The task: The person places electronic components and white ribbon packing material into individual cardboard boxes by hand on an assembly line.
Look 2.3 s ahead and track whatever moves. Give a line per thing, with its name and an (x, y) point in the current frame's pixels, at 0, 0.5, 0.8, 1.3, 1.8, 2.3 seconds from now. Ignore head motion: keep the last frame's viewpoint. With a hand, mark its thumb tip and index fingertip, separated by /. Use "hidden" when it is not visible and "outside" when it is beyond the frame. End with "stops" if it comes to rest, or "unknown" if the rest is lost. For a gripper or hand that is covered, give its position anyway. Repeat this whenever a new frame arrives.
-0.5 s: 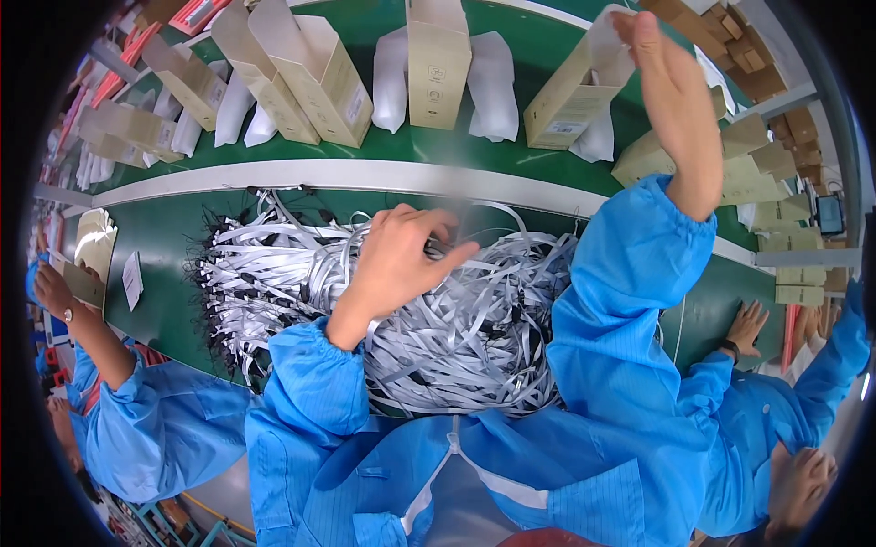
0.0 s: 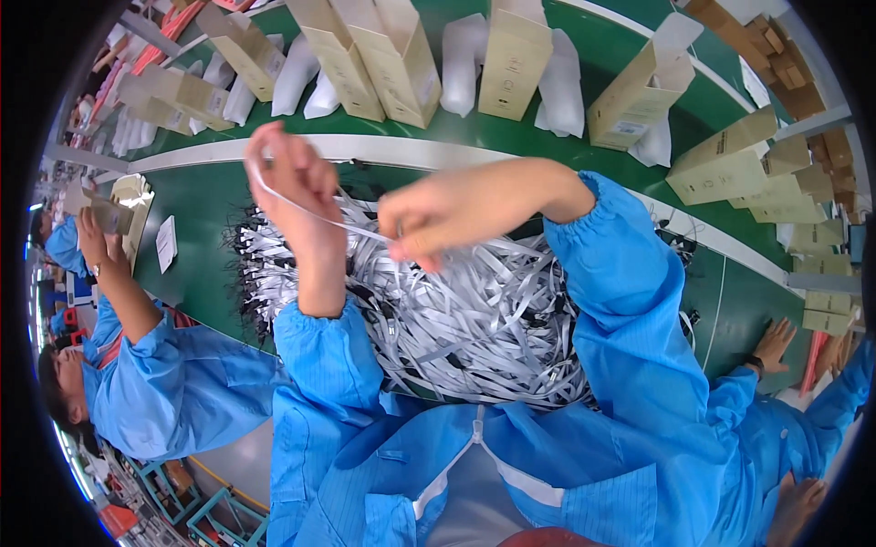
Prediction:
white flat ribbon cable: (318, 216) (640, 103) (746, 91) (561, 167) (513, 115) (584, 101)
left hand: (282, 133)/(285, 123) (414, 156)/(430, 168) (563, 195)/(551, 210) (463, 120)/(470, 137) (473, 92)/(480, 68) (561, 187)/(535, 187)
right hand: (406, 255)/(406, 234) (774, 14)/outside unknown

